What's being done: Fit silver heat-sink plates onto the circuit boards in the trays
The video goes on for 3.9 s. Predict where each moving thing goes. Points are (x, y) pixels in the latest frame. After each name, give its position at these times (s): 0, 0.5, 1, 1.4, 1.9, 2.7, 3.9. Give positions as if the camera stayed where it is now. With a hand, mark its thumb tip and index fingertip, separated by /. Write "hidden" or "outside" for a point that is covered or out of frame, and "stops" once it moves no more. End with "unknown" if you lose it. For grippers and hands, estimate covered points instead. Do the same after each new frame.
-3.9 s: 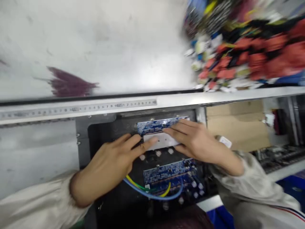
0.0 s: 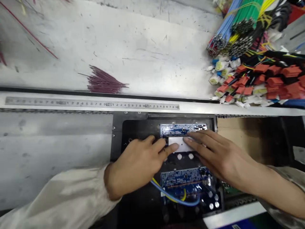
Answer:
left hand: (156, 153)/(176, 145) (165, 158)/(174, 148) unknown
right hand: (201, 152)/(186, 140) (205, 155)/(185, 145) (204, 156)/(184, 146) (194, 149)/(182, 138) (198, 150)/(186, 139) (198, 149)/(187, 139) (197, 147)/(185, 137)

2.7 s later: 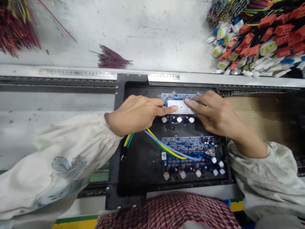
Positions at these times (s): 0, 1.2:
left hand: (152, 111)/(173, 110) (160, 112)/(172, 113)

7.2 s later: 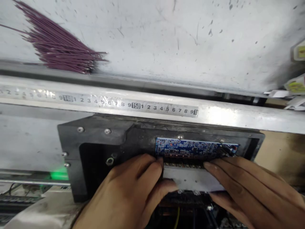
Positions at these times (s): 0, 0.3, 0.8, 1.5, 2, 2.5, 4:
silver heat-sink plate: (195, 179) (194, 180) (200, 182) (199, 184) (199, 183) (197, 167) (197, 181)
left hand: (169, 180)/(167, 177) (175, 183)/(174, 163) (179, 189)/(170, 185) (180, 197)/(165, 190) (180, 192)/(167, 184) (155, 181)/(162, 159) (139, 181)/(177, 165)
right hand: (220, 190)/(208, 173) (212, 187)/(211, 169) (214, 188)/(212, 169) (214, 186)/(211, 168) (216, 187)/(212, 172) (211, 183)/(211, 160) (228, 201)/(220, 177)

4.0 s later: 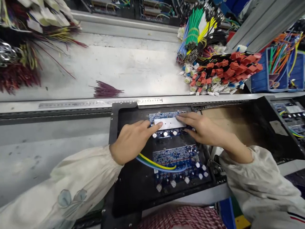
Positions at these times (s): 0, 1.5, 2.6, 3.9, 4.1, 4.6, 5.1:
left hand: (141, 131)/(160, 125) (153, 130)/(162, 125) (144, 131)/(159, 126) (145, 131)/(160, 124) (148, 130)/(160, 123) (160, 129)/(161, 129) unknown
right hand: (186, 127)/(176, 117) (183, 125)/(175, 121) (183, 125)/(174, 118) (183, 124)/(173, 116) (190, 122)/(180, 113) (194, 126)/(187, 128) (194, 126)/(188, 129)

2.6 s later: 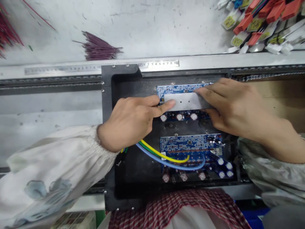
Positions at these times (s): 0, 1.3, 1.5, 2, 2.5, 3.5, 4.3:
silver heat-sink plate: (187, 101) (186, 99) (188, 100) (192, 98) (193, 98) (194, 99) (190, 99)
left hand: (149, 110)/(171, 103) (149, 109)/(172, 100) (154, 109)/(173, 100) (171, 109)/(173, 108) unknown
right hand: (208, 105)/(196, 93) (209, 103)/(193, 90) (226, 100)/(210, 83) (228, 109)/(214, 110) (228, 108)/(215, 110) (222, 105)/(206, 100) (206, 105)/(195, 100)

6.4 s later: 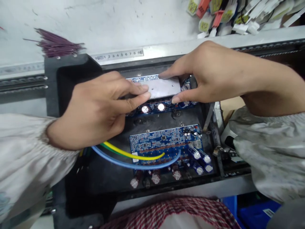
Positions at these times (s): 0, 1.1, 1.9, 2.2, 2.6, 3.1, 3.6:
right hand: (172, 97)/(163, 81) (172, 96)/(167, 94) unknown

